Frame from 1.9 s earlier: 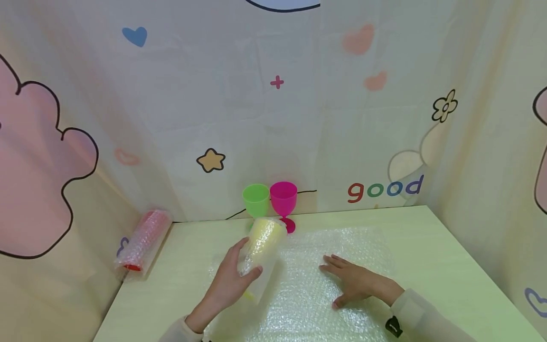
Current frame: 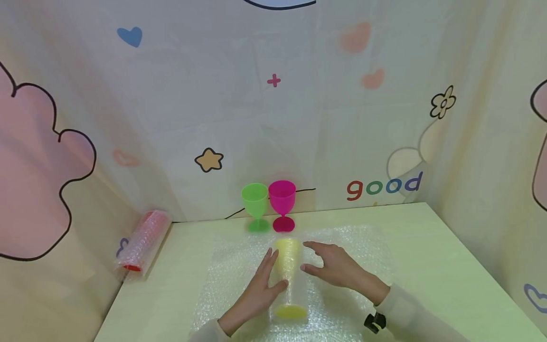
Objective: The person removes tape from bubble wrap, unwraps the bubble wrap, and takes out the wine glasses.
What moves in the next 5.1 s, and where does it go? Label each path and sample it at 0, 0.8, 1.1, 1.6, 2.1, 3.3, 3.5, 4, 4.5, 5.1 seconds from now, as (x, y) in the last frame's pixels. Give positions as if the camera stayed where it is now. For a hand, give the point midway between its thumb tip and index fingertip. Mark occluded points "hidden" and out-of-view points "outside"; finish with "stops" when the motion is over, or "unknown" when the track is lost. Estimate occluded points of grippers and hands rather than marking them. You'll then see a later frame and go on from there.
yellow plastic wine glass: (290, 276) (295, 276) (295, 276) (296, 279) (296, 280) (297, 284) (297, 284) (295, 286) stops
clear bubble wrap sheet: (290, 279) (296, 277) (297, 278) (299, 281) (299, 282) (302, 286) stops
left hand: (285, 258) (297, 262) (296, 261) (301, 265) (301, 268) (303, 264) (306, 267) (295, 269) (304, 266) (300, 270)
right hand: (304, 251) (306, 252) (307, 253) (308, 256) (311, 257) (308, 244) (309, 246) (319, 247) (308, 244) (314, 245)

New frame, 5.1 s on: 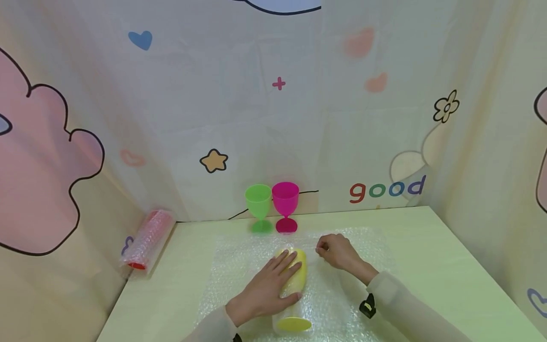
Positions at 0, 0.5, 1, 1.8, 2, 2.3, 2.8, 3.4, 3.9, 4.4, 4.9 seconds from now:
left hand: (302, 271) (294, 272) (291, 262) (286, 259) (282, 260) (272, 262) (260, 263) (269, 264) (264, 278) (264, 282) (266, 273)
right hand: (317, 246) (321, 247) (312, 243) (311, 245) (313, 244) (319, 241) (326, 238) (312, 264) (318, 276) stops

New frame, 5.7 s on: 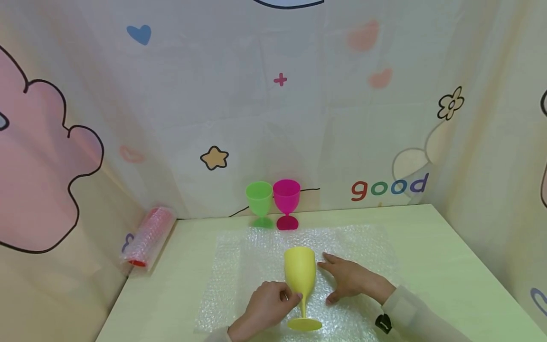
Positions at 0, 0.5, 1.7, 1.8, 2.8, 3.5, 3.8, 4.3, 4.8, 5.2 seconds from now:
yellow plastic wine glass: (301, 284) (302, 285) (280, 267) (277, 264) (231, 218) (225, 198) (221, 198) (224, 198) (230, 206) (232, 209)
left hand: (299, 292) (306, 302) (290, 288) (287, 285) (246, 238) (240, 213) (238, 211) (238, 211) (241, 219) (244, 222)

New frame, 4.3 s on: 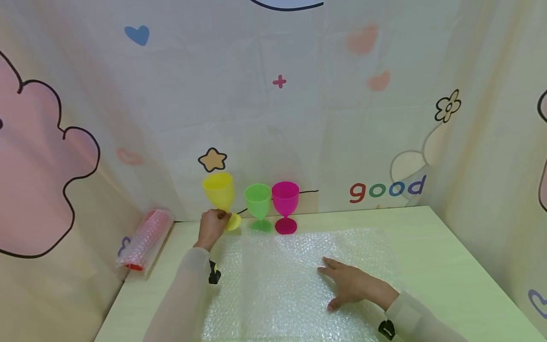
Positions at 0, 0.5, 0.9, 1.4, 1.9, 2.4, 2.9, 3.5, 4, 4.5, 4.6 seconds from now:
yellow plastic wine glass: (222, 200) (229, 208) (232, 210) (234, 210) (238, 210) stops
left hand: (237, 213) (239, 221) (242, 224) (241, 223) (236, 226) (221, 230) (182, 232) (164, 238) (160, 239) (165, 238) (165, 237)

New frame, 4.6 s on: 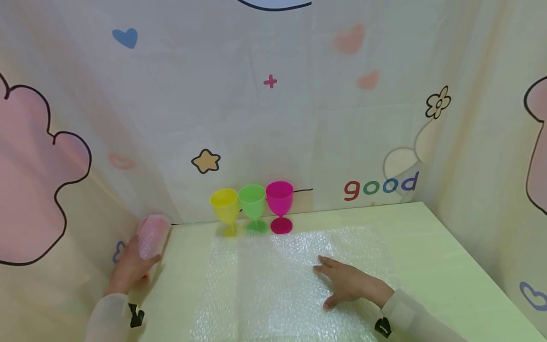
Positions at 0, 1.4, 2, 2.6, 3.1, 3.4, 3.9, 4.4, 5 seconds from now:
red plastic wine glass: (150, 243) (181, 210) (232, 216) (279, 241) (278, 259) (278, 262) (286, 272) (287, 272) (291, 274)
clear bubble wrap sheet: (150, 245) (181, 213) (232, 220) (278, 244) (279, 260) (278, 264) (286, 276) (290, 278) (293, 278)
left hand: (160, 240) (188, 220) (232, 229) (274, 248) (276, 259) (276, 259) (284, 266) (285, 267) (291, 268)

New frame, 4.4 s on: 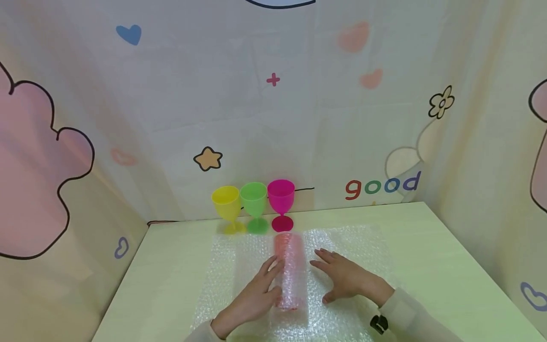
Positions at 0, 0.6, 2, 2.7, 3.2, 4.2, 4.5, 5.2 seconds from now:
clear bubble wrap sheet: (291, 276) (294, 277) (296, 278) (296, 279) (297, 280) (305, 281) stops
left hand: (285, 265) (292, 267) (298, 270) (298, 272) (292, 267) (303, 269) (299, 268) (303, 260)
right hand: (317, 273) (302, 253) (302, 250) (304, 250) (306, 250) (319, 248) (329, 251) (309, 235)

